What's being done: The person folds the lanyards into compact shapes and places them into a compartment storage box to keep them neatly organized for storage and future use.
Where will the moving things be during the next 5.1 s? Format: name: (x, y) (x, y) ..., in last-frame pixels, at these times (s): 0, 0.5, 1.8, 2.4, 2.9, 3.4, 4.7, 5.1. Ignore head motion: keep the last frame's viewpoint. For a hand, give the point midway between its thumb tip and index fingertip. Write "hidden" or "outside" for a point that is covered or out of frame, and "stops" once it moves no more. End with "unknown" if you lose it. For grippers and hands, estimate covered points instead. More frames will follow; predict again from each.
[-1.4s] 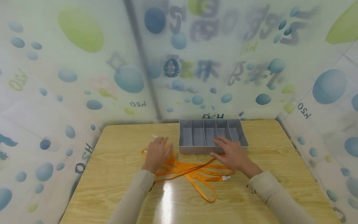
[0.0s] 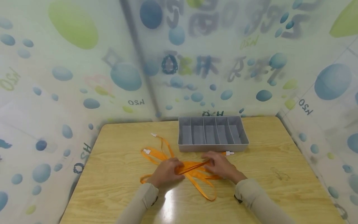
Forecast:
orange lanyard with white clip: (189, 169) (190, 168) (191, 164) (192, 162) (192, 156) (194, 153) (197, 151) (197, 152)
left hand: (181, 172) (180, 171) (181, 166) (185, 162) (187, 159) (188, 159) (192, 159) (192, 157)
right hand: (199, 163) (197, 164) (196, 163) (190, 161) (192, 155) (192, 151) (195, 141) (196, 140)

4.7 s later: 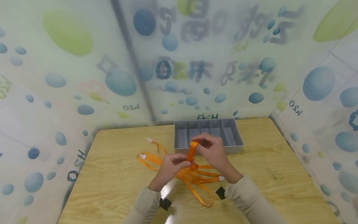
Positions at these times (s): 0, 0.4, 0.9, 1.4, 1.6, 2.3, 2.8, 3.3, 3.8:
left hand: (188, 162) (187, 160) (194, 162) (194, 162) (192, 158) (180, 139) (179, 136) (182, 137) (185, 140)
right hand: (189, 143) (190, 143) (189, 146) (189, 149) (189, 150) (185, 152) (184, 154) stops

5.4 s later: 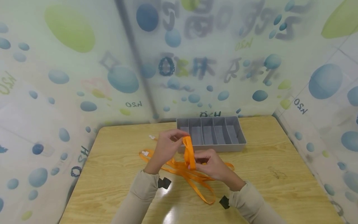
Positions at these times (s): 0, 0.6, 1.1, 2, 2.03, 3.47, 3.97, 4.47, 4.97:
orange lanyard with white clip: (189, 152) (193, 152) (195, 151) (190, 151) (190, 152) (191, 153) (194, 153) (198, 150) (198, 148)
left hand: (185, 137) (189, 142) (190, 142) (185, 137) (185, 137) (183, 139) (188, 143) (193, 150) (197, 155)
right hand: (185, 165) (188, 158) (191, 155) (187, 160) (186, 160) (186, 163) (187, 156) (190, 150) (191, 149)

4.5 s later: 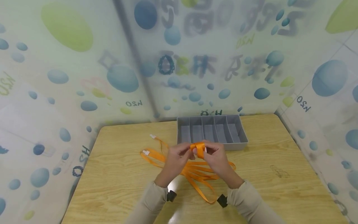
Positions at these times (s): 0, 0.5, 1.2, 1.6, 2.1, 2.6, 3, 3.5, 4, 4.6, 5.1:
orange lanyard with white clip: (198, 150) (199, 148) (193, 149) (193, 148) (194, 146) (193, 145) (192, 143) (193, 144) (194, 146) (192, 144) (184, 135)
left hand: (193, 150) (197, 155) (193, 156) (194, 156) (195, 155) (194, 156) (193, 153) (193, 151) (192, 152) (188, 150) (179, 141)
right hand: (191, 149) (192, 148) (188, 149) (189, 150) (193, 151) (193, 151) (191, 151) (191, 149) (193, 150) (196, 146) (206, 139)

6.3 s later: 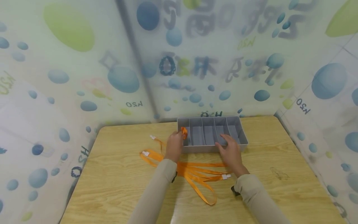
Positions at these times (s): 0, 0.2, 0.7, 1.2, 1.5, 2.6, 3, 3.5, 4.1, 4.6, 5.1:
orange lanyard with white clip: (187, 175) (187, 175) (187, 175) (187, 175) (187, 175) (185, 173) (185, 173) (185, 170) (185, 167) (185, 165) (186, 161)
left hand: (180, 136) (183, 137) (184, 135) (176, 138) (174, 148) (173, 164) (172, 164) unknown
right hand: (215, 140) (215, 140) (215, 139) (211, 143) (203, 150) (194, 160) (194, 160) (194, 161) (188, 165) (183, 166) (183, 162)

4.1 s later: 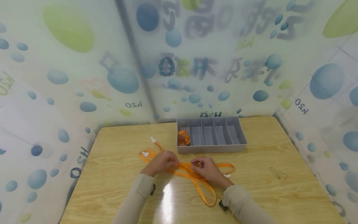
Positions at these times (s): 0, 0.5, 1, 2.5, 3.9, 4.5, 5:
orange lanyard with white clip: (185, 167) (185, 165) (186, 161) (193, 155) (195, 145) stops
left hand: (174, 164) (178, 164) (181, 163) (182, 150) (181, 145) (182, 143) (191, 148)
right hand: (187, 165) (183, 166) (183, 163) (190, 146) (191, 137) (191, 133) (194, 131)

